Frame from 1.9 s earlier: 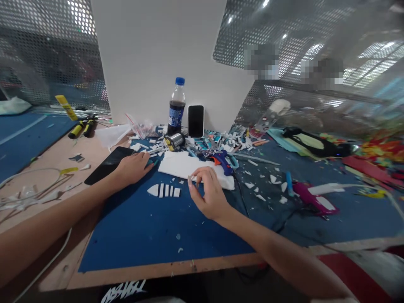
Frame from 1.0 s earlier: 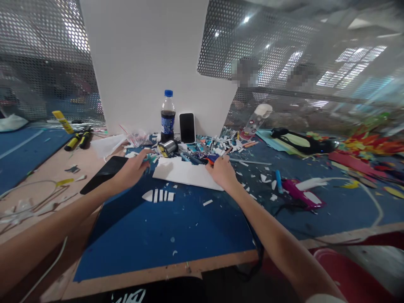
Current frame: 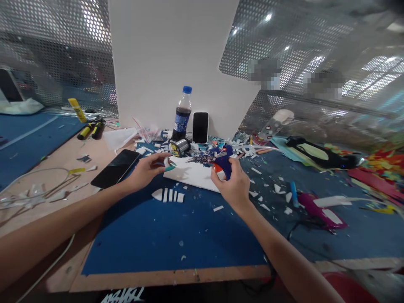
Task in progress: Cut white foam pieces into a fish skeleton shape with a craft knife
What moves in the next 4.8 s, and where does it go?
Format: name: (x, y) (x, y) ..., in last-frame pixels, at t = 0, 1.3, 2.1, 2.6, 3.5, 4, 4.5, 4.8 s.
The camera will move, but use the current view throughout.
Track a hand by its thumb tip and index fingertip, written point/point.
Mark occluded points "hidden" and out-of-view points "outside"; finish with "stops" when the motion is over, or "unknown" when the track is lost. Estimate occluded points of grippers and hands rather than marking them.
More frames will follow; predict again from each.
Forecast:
blue hot glue gun: (220, 160) (209, 164) (208, 164) (208, 164) (192, 157) (181, 164) stops
teal craft knife: (169, 168) (174, 179) (174, 180) (173, 176) (148, 157) (210, 134) stops
long translucent glue stick: (260, 151) (252, 149) (251, 149) (251, 149) (242, 136) (247, 119) (244, 115) (241, 112)
left hand: (167, 167)/(171, 155) (174, 178)/(177, 165) (172, 178)/(175, 165) (170, 174)/(175, 163) (143, 160)/(151, 153) (201, 131)/(203, 124) unknown
right hand: (214, 168)/(223, 160) (207, 174)/(212, 165) (209, 174)/(211, 165) (207, 173)/(213, 167) (188, 168)/(198, 162) (180, 168)/(188, 159) (177, 171)/(189, 163) (171, 177)/(190, 162)

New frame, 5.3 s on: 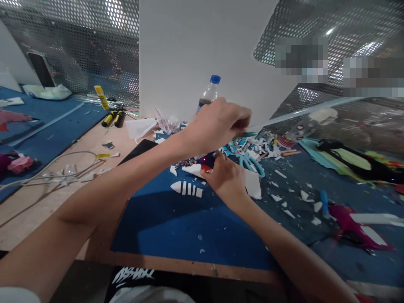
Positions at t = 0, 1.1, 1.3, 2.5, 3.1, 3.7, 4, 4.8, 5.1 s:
teal craft knife: (247, 135) (236, 142) (235, 142) hidden hidden hidden hidden hidden (236, 144)
long translucent glue stick: (294, 114) (285, 124) (285, 119) (281, 122) (280, 123) (279, 123) (278, 118) (277, 120) (269, 114)
left hand: (234, 127)/(239, 134) (232, 136)/(235, 137) (228, 135)/(232, 138) (224, 135)/(230, 137) (223, 135)/(230, 138) (223, 136)/(228, 137) (222, 136)/(227, 137) (223, 137)/(229, 137) (229, 140)/(233, 131)

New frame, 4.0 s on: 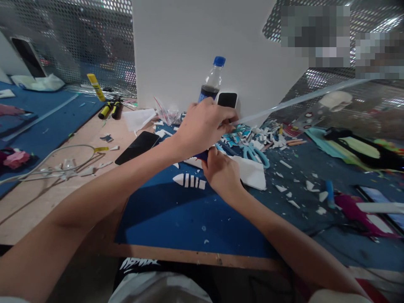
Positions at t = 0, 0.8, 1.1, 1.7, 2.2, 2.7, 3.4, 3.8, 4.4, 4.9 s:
teal craft knife: hidden hidden (243, 133) (197, 154) (170, 166) stops
long translucent glue stick: (294, 101) (293, 103) (284, 96) (287, 108) (286, 110) (281, 113) stops
left hand: (228, 125)/(234, 125) (230, 125)/(236, 126) (236, 128)/(240, 119) (170, 154)/(177, 133) (168, 164)/(172, 149) (168, 164)/(171, 148) (168, 164)/(170, 150) stops
right hand: (207, 158)/(209, 155) (208, 158)/(209, 155) (208, 158)/(211, 154) (210, 158)/(212, 153) (202, 159)/(212, 152) (198, 158)/(210, 156) (200, 157)/(212, 153) stops

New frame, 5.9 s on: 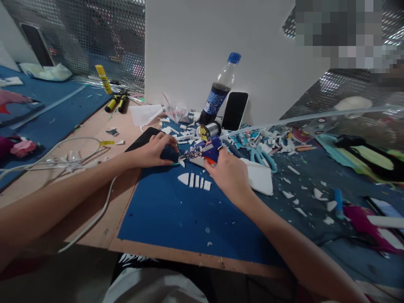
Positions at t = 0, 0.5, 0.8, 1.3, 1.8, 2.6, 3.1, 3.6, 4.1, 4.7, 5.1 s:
blue hot glue gun: (209, 150) (210, 149) (210, 150) (218, 146) (238, 140) (224, 129) (214, 124) (216, 128) (218, 131) (218, 134) (253, 121)
long translucent glue stick: (297, 119) (295, 120) (297, 119) (282, 122) hidden hidden hidden hidden hidden hidden hidden
right hand: (206, 159)/(217, 155) (206, 158)/(218, 153) (206, 159)/(217, 155) (215, 155)/(224, 152) (237, 145)/(244, 143) (217, 131)/(221, 130) (206, 124)/(220, 129) (207, 124)/(225, 130) (211, 127)/(227, 131) (212, 144)/(226, 132) (246, 132)/(263, 116)

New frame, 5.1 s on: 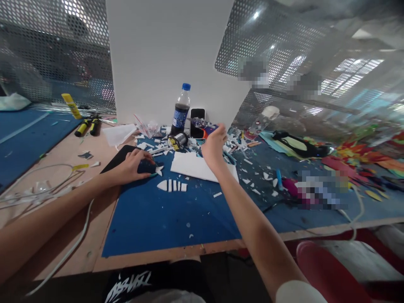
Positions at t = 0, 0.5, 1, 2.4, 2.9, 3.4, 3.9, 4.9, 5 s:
blue hot glue gun: (208, 130) (225, 131) (226, 139) (184, 137) (183, 139) (185, 141) (187, 142) (204, 132) (209, 132)
white foam sheet: (201, 167) (201, 167) (201, 167) (210, 168) (212, 171) (214, 174) (215, 176) (207, 176) (207, 176)
right hand: (205, 138)/(214, 125) (227, 139)/(229, 125) (227, 146)/(229, 134) (185, 143)/(191, 131) (188, 147)/(189, 133) (190, 148)/(194, 134) (189, 151)/(196, 136) (212, 143)/(211, 128) (216, 142)/(216, 128)

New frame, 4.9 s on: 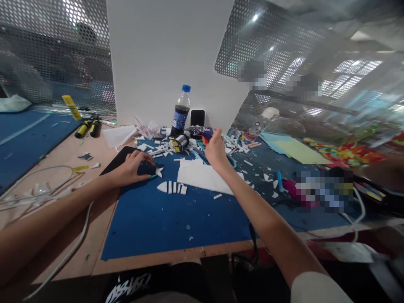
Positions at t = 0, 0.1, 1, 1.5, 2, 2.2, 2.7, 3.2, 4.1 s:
blue hot glue gun: (205, 133) (209, 133) (238, 115) (222, 151) (223, 151) (224, 150) (225, 154) (226, 158) (226, 158)
teal craft knife: (153, 177) (153, 176) (154, 177) (154, 177) (154, 176) (154, 177) (153, 176) (153, 175) (174, 199)
long translucent glue stick: hidden hidden (267, 164) (264, 178) (266, 181) (267, 182) (263, 178) stops
white foam fish tail piece: (159, 172) (159, 172) (159, 172) (159, 172) (159, 172) (159, 172) (159, 172) (159, 170) (194, 193)
left hand: (152, 174)/(153, 164) (152, 174)/(153, 164) (152, 175)/(153, 165) (152, 174)/(153, 165) (152, 174)/(153, 164) (152, 174)/(153, 163) (153, 174)/(153, 163) (152, 173)/(151, 160) (171, 195)/(170, 173)
right hand: (212, 145)/(211, 130) (216, 144)/(216, 129) (238, 129)/(256, 110) (224, 155)/(237, 146) (217, 155)/(235, 148) (215, 154)/(235, 145) (201, 158)/(208, 147) (197, 183)/(195, 169) (197, 182)/(199, 180)

